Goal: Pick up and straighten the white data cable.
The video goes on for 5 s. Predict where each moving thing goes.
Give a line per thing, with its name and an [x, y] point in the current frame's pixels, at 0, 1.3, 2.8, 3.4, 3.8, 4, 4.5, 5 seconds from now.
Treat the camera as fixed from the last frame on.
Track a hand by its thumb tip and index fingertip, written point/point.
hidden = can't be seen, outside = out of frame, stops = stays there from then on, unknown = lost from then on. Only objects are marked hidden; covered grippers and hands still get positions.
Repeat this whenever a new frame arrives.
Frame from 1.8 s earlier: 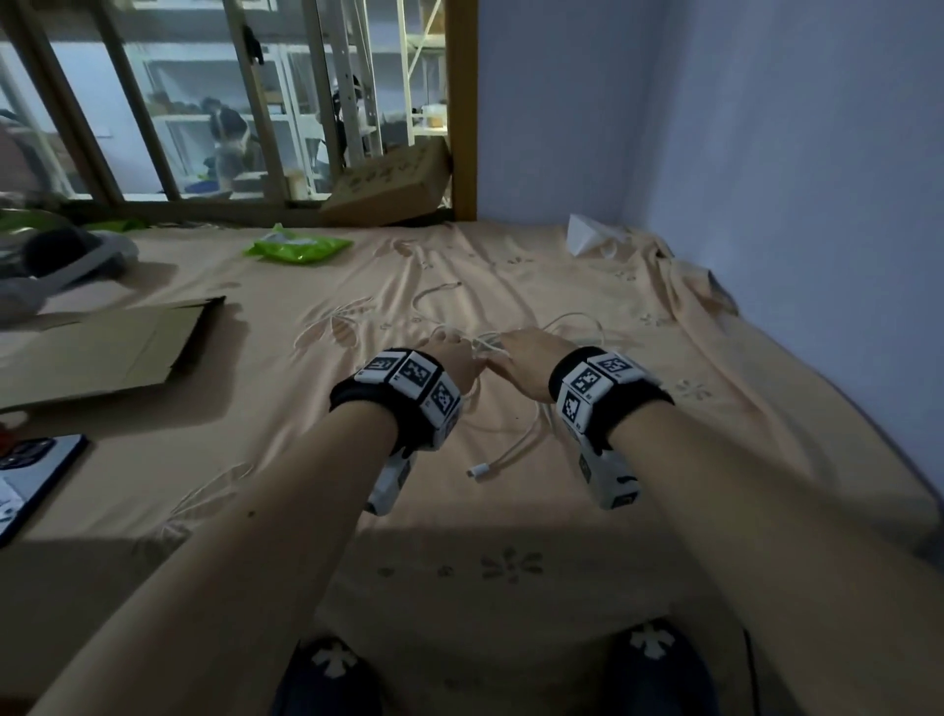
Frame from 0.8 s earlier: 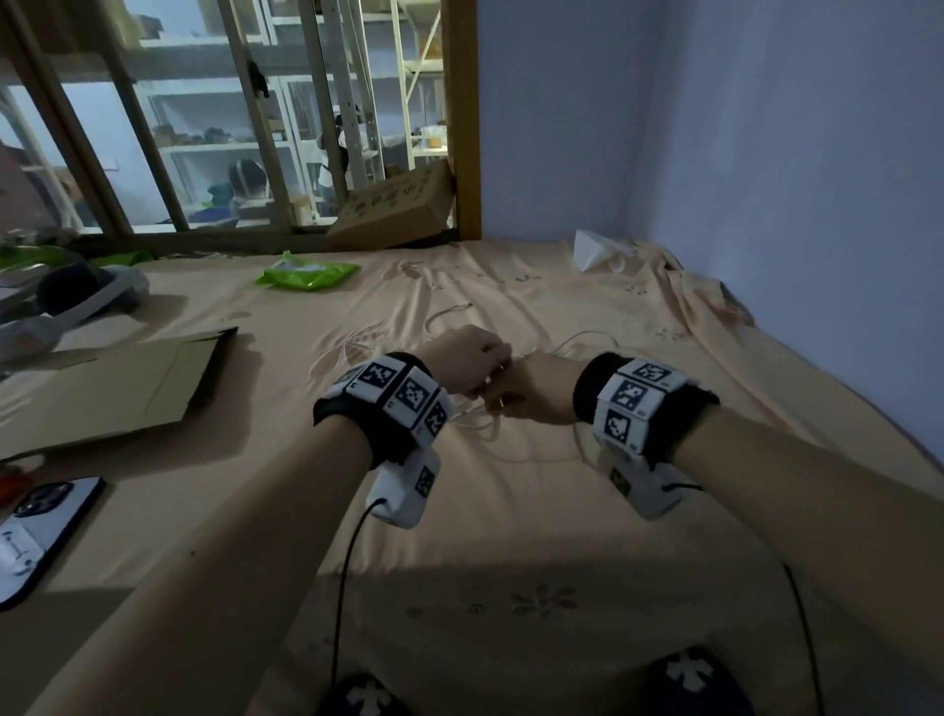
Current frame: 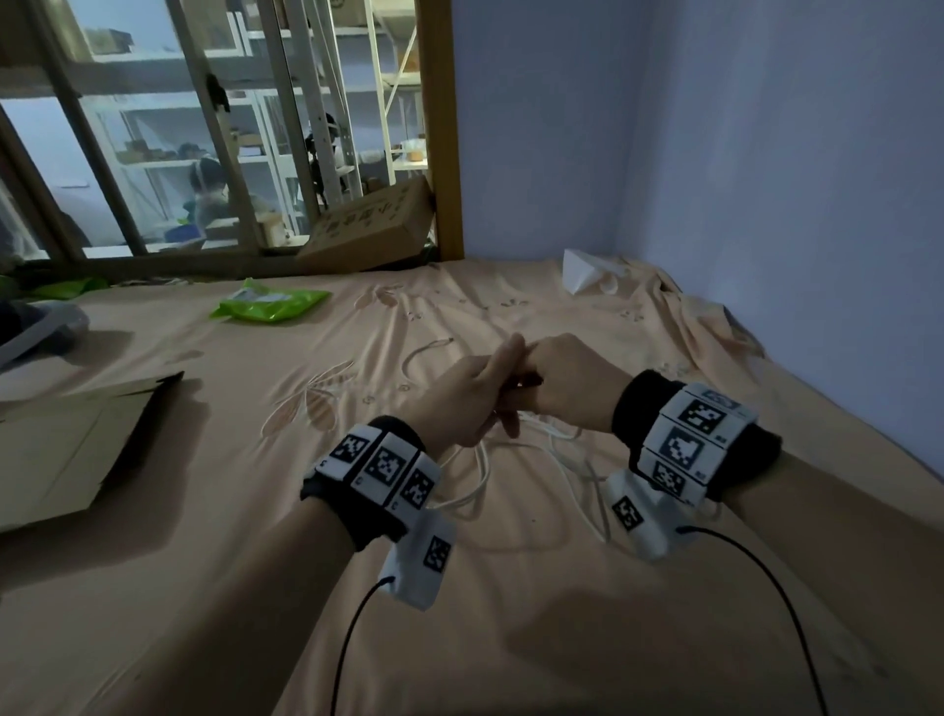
white data cable: [528, 431] [542, 426] [460, 456] [434, 450] [434, 458] [418, 468] [443, 440] [452, 421]
left hand: [518, 334]/[527, 401] [498, 364]/[521, 416] [427, 319]/[478, 355] [389, 291]/[447, 317] [348, 247]/[401, 271] [319, 230]/[386, 267] [464, 374]/[507, 422] [481, 421]/[494, 468]
right hand: [495, 400]/[496, 404] [527, 293]/[533, 292] [482, 383]/[475, 386] [429, 495]/[428, 496] [440, 498]/[423, 537] [441, 541]/[416, 541] [439, 468]/[452, 447] [465, 406]/[463, 386]

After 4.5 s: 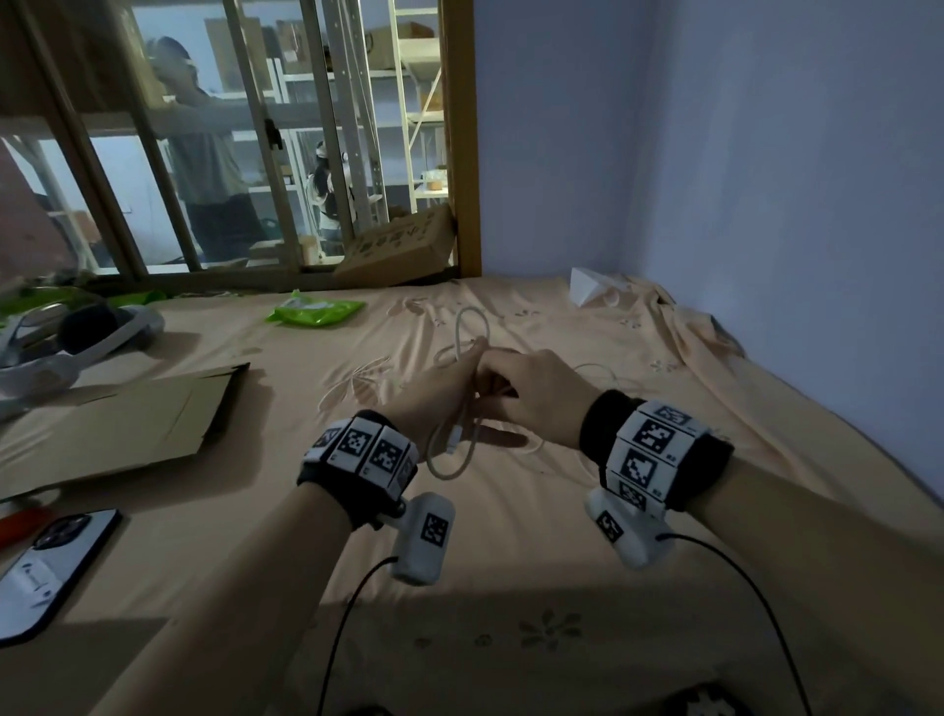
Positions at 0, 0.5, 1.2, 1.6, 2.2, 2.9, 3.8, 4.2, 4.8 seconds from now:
white data cable: [475, 391] [481, 378] [499, 360] [488, 380] [486, 426] [514, 423] [524, 411] [523, 418] [514, 385]
left hand: [492, 339]/[522, 376] [504, 371]/[513, 409] [525, 368]/[508, 388] [491, 341]/[484, 370] [496, 346]/[490, 416] [521, 416]/[497, 423] [487, 426]/[512, 427] [487, 442]/[516, 437] [499, 389]/[505, 347]
right hand: [474, 404]/[483, 391] [493, 358]/[492, 347] [509, 345]/[512, 356] [494, 405]/[521, 420] [481, 407]/[486, 407] [507, 382]/[511, 396] [526, 379]/[525, 374] [531, 378]/[528, 375] [533, 369]/[534, 392]

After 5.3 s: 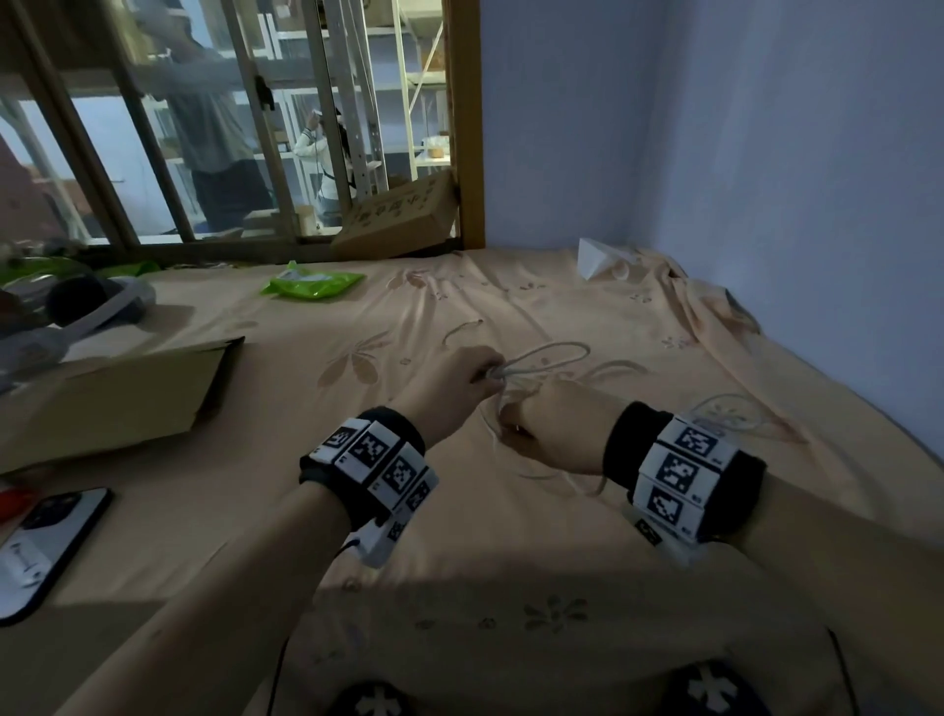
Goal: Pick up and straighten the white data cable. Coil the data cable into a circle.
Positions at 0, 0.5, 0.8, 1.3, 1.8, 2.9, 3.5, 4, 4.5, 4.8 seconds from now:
white data cable: [504, 375] [533, 448] [542, 424] [539, 412] [543, 393] [530, 380] [517, 378] [505, 382] [538, 421] [548, 407]
left hand: [500, 381]/[502, 379] [521, 409]/[501, 413] [501, 396]/[492, 414] [498, 421]/[518, 433] [516, 406]/[529, 346] [505, 370]/[521, 338] [503, 362]/[513, 360] [489, 373]/[493, 385] [516, 419]/[531, 422] [535, 409]/[539, 391]
right hand: [498, 426]/[514, 431] [494, 405]/[496, 407] [500, 395]/[512, 400] [538, 356]/[543, 354] [547, 371]/[551, 383] [537, 392]/[552, 395] [514, 416]/[525, 421] [510, 422]/[527, 429] [530, 375]/[546, 376] [541, 362]/[578, 385]

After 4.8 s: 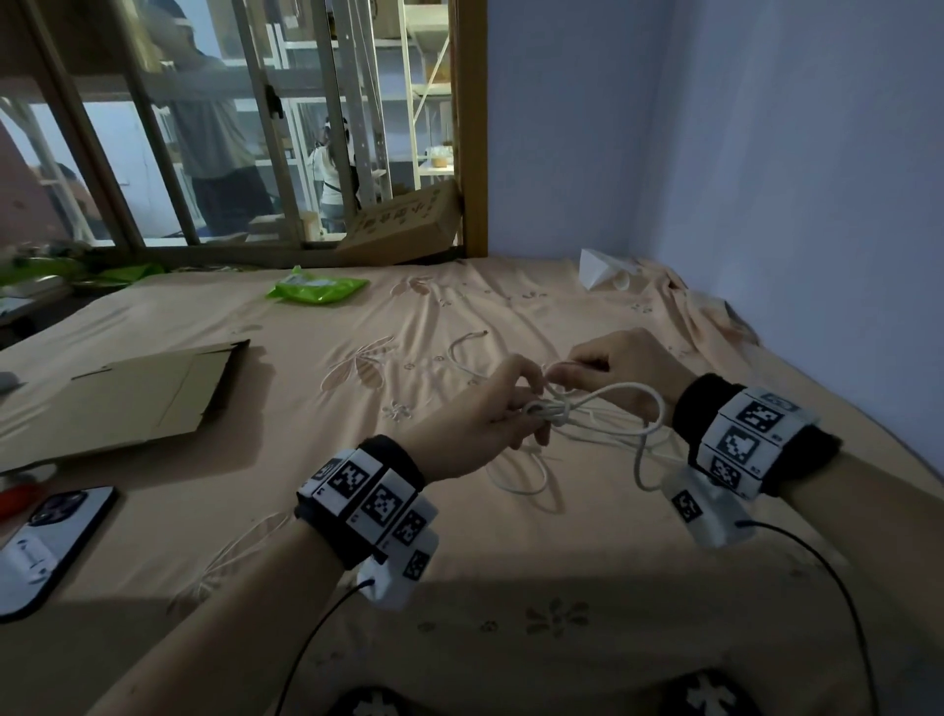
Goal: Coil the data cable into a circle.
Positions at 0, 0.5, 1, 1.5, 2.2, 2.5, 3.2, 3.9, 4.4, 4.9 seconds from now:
white data cable: [553, 412] [552, 397] [527, 389] [506, 390] [530, 443] [543, 434] [572, 392] [514, 371] [509, 393] [515, 377]
left hand: [541, 413]/[545, 396] [537, 394]/[557, 386] [515, 379]/[527, 379] [492, 378]/[499, 389] [502, 433]/[506, 446] [527, 432]/[536, 442] [551, 388]/[570, 373] [503, 366]/[511, 360] [491, 375]/[497, 372] [494, 363]/[498, 357]
right hand: [547, 368]/[582, 391] [553, 390]/[557, 410] [526, 435]/[549, 444] [515, 446]/[529, 443] [528, 407]/[532, 398] [536, 381]/[552, 383] [559, 388]/[565, 411] [529, 456]/[514, 443] [516, 422]/[509, 377] [546, 370]/[541, 362]

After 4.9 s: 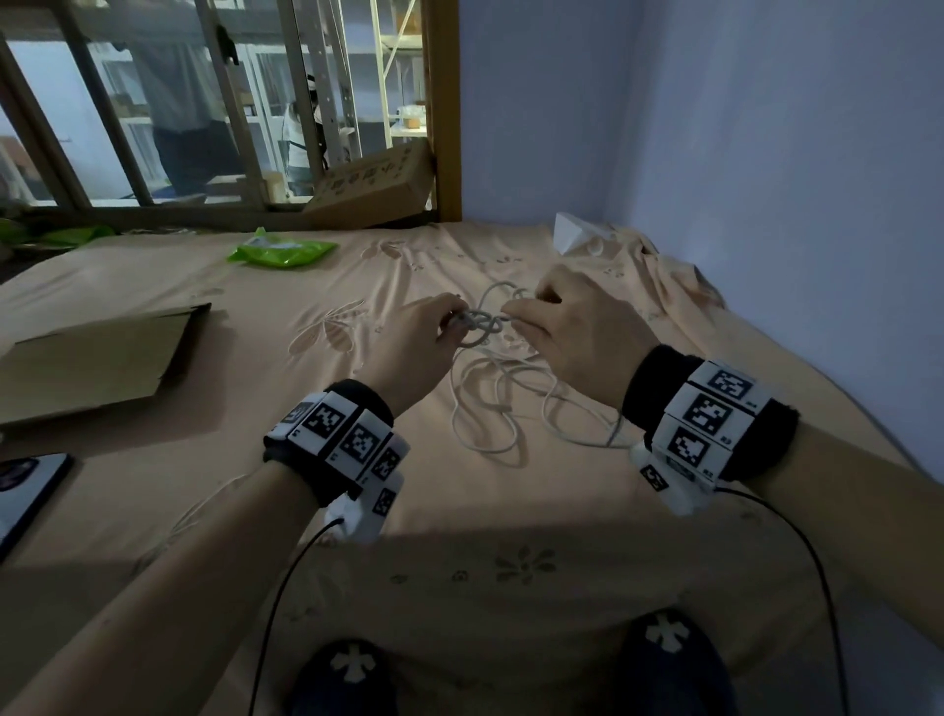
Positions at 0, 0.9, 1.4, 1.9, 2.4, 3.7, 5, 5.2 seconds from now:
white data cable: [484, 332] [490, 344] [489, 349] [492, 345] [491, 349] [566, 397] [533, 389] [554, 393]
left hand: [463, 318]/[468, 313] [474, 329]/[479, 320] [477, 332]/[484, 326] [463, 326]/[469, 314] [460, 335]/[469, 325] [542, 395]/[567, 350] [507, 386]/[510, 382] [526, 388]/[536, 387]
right hand: [514, 324]/[510, 317] [502, 362]/[501, 329] [511, 346]/[483, 339] [525, 360]/[518, 341] [544, 319]/[540, 292] [571, 321]/[595, 344] [546, 356]/[552, 355] [552, 323]/[560, 321]

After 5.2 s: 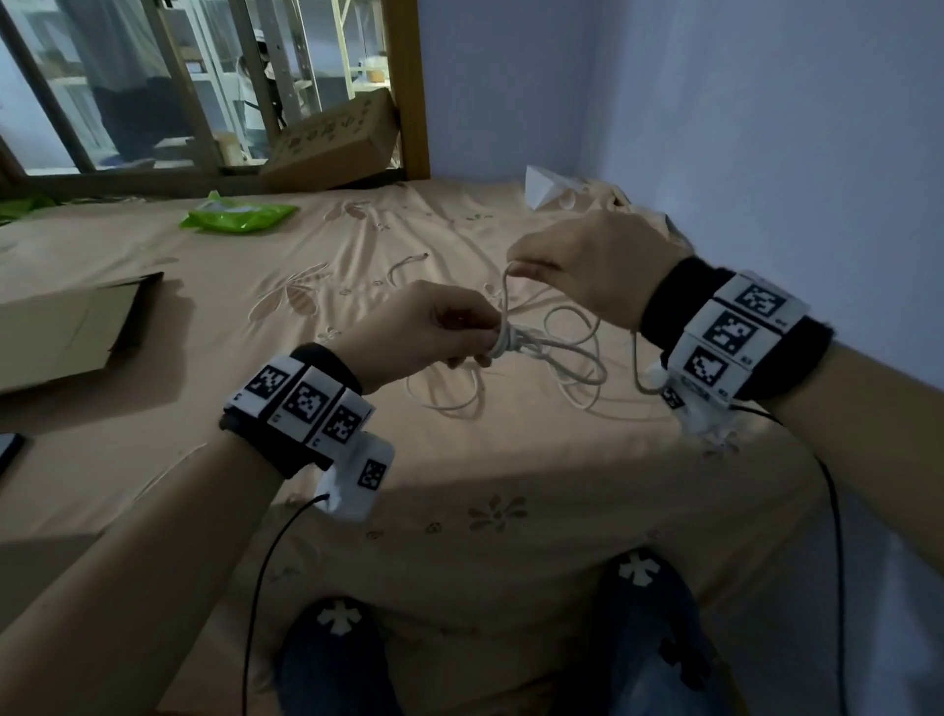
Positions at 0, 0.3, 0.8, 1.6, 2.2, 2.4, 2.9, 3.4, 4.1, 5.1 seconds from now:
white data cable: [513, 341] [522, 323] [511, 285] [494, 304] [450, 302] [430, 305] [427, 305] [468, 351] [484, 290] [488, 360]
left hand: [486, 337]/[496, 336] [504, 322]/[503, 275] [501, 290]/[505, 276] [480, 299]/[493, 299] [440, 294]/[447, 289] [418, 294]/[424, 291] [412, 292]/[421, 290] [442, 351]/[461, 344] [467, 293]/[487, 281] [475, 358]/[475, 341]
right hand: [507, 267]/[518, 267] [512, 268]/[550, 280] [491, 341]/[501, 327] [497, 353]/[508, 361] [483, 364]/[506, 372] [469, 381]/[509, 391] [479, 393]/[517, 396] [524, 217]/[531, 230] [483, 332]/[490, 347] [481, 302]/[496, 306]

